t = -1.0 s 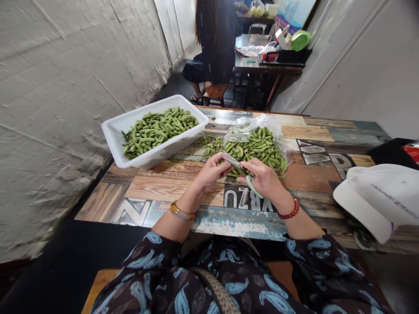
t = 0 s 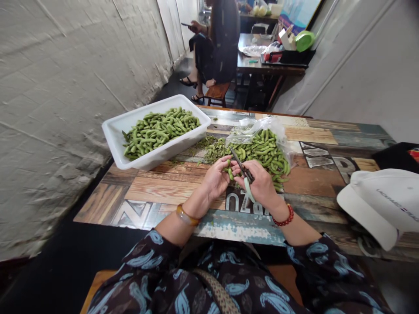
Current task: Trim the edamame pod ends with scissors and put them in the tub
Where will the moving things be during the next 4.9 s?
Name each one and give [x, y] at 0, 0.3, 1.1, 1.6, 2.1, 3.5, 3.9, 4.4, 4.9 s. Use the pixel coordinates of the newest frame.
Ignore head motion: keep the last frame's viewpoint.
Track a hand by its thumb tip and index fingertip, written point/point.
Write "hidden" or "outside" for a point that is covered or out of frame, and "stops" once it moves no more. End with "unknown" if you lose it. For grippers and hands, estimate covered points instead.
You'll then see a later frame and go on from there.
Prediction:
scissors with pale green handles: [244, 172] [236, 174] [258, 162] [245, 170] [250, 166] [249, 168] [245, 169] stops
left hand: [231, 163]/[231, 157] [233, 163]/[234, 157] [240, 164]/[237, 168] [243, 167]/[240, 169] [240, 164]/[237, 167] [236, 162]/[230, 163] [234, 162]/[232, 158] [239, 164]/[237, 164] [239, 164]/[235, 165]
right hand: [237, 177]/[237, 170] [235, 179]/[232, 172] [250, 168]/[251, 161] [243, 174]/[241, 168] [245, 175]/[245, 163] [242, 177]/[244, 166] [240, 181]/[242, 166] stops

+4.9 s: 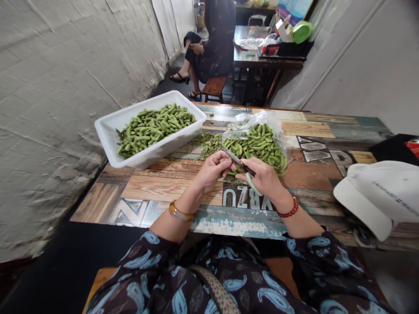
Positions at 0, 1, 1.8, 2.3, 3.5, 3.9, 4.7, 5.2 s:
scissors with pale green handles: [242, 166] [250, 161] [243, 166] [243, 168] [243, 166] [242, 165] [251, 162] [252, 161]
left hand: [234, 159]/[230, 161] [233, 174]/[234, 175] [235, 162]/[234, 163] [235, 164]/[232, 164] [231, 159]/[227, 158] [233, 159]/[230, 159] [226, 153]/[225, 157] [236, 168]/[239, 169]
right hand: [237, 176]/[238, 163] [242, 169]/[244, 157] [237, 179]/[238, 163] [238, 178]/[238, 166] [237, 177]/[236, 162] [236, 178]/[237, 163] [241, 168]/[243, 157] [242, 166]/[244, 156]

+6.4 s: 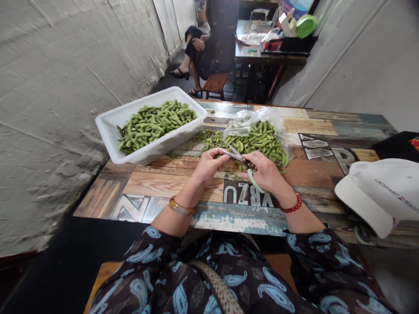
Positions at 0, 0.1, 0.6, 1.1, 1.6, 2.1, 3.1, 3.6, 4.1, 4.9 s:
scissors with pale green handles: [244, 160] [243, 160] [242, 164] [248, 160] [245, 161] [243, 161] [243, 164] [255, 154] [259, 154] [280, 145]
handful of green edamame pods: [219, 158] [219, 158] [221, 160] [219, 157] [219, 162] [222, 165] [226, 167] [208, 155] hidden hidden
left hand: [232, 157]/[229, 156] [233, 158]/[230, 156] [236, 161]/[235, 160] [232, 155]/[225, 155] [228, 152]/[226, 150] [231, 151]/[227, 154] [237, 157]/[233, 160] [217, 135]/[213, 145] [179, 101]/[181, 101] [261, 156]/[269, 139]
right hand: [239, 174]/[240, 159] [239, 176]/[239, 159] [239, 175]/[238, 162] [241, 168]/[242, 157] [239, 170]/[240, 159] [239, 173]/[238, 159] [237, 174]/[238, 161] [246, 159]/[249, 148] [249, 159]/[252, 148] [268, 146]/[271, 136]

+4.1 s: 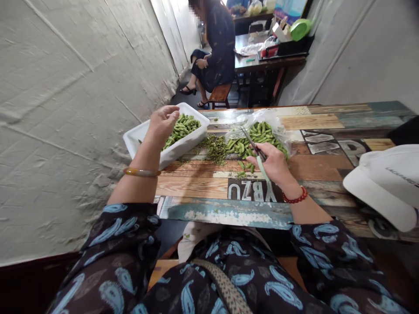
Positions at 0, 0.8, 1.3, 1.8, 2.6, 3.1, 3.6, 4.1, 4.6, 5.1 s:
scissors with pale green handles: [256, 152] [274, 141] [271, 142] [269, 143] [263, 148] [246, 161] [228, 160] [238, 158] [251, 148] [261, 143]
handful of green edamame pods: hidden hidden hidden [229, 154] [227, 151] [204, 151] [198, 148] [213, 151] [220, 154] [230, 156]
left hand: [183, 114]/[185, 113] [261, 155]/[268, 137] [244, 160]/[251, 158] [234, 155]/[236, 152] [231, 152]/[231, 149] [207, 140]/[205, 140] [199, 137]/[200, 138] [210, 142]/[213, 142] [220, 152]/[223, 145] [236, 159]/[236, 155]
right hand: [247, 156]/[249, 147] [263, 143]/[266, 134] [260, 146]/[263, 137] [257, 149]/[260, 138] [253, 154]/[255, 142] [237, 167]/[235, 158] [226, 157]/[221, 158] [236, 155]/[229, 156] [248, 144]/[243, 145] [257, 144]/[253, 140]

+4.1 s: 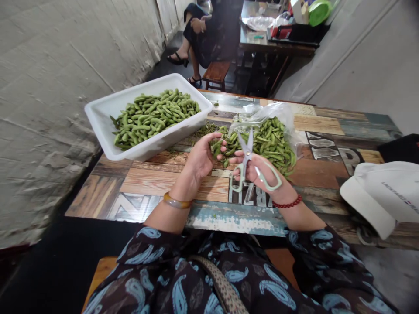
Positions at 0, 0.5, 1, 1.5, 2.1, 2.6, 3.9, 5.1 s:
scissors with pale green handles: [249, 160] [264, 149] [281, 147] [283, 146] [281, 146] [274, 151] [248, 160] [257, 156]
handful of green edamame pods: [217, 147] [225, 151] [236, 155] [239, 154] [229, 153] [236, 155] [237, 160] [230, 149]
left hand: [214, 135]/[218, 135] [226, 149]/[230, 141] [245, 160]/[243, 154] [242, 159]/[245, 149] [233, 146]/[236, 143] [242, 156]/[241, 147] [245, 156]/[242, 156] [237, 148]/[233, 149]
right hand: [248, 157]/[236, 156] [262, 144]/[253, 144] [277, 148]/[269, 140] [278, 146]/[269, 139] [275, 147]/[268, 140] [266, 154]/[261, 143] [244, 172]/[244, 152] [247, 166]/[250, 149]

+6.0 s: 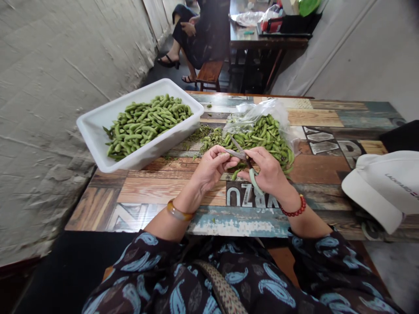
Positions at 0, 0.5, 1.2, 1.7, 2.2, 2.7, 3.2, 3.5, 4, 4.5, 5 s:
scissors with pale green handles: [245, 159] [248, 160] [254, 157] [251, 157] [247, 159] [245, 161] [254, 156] [247, 158] stops
left hand: [233, 155]/[226, 154] [228, 152]/[223, 152] [233, 165]/[235, 165] [234, 153]/[232, 154] [241, 159]/[241, 159] [238, 159]/[240, 160] [233, 155]/[230, 155] [231, 155]/[226, 152] [237, 159]/[237, 156] [238, 159]/[237, 158] [234, 154]/[231, 158]
right hand: [239, 174]/[241, 153] [241, 171]/[242, 154] [244, 167]/[246, 150] [242, 170]/[245, 149] [239, 175]/[240, 154] [240, 176]/[240, 158] [244, 168]/[246, 150] [240, 173]/[243, 154] stops

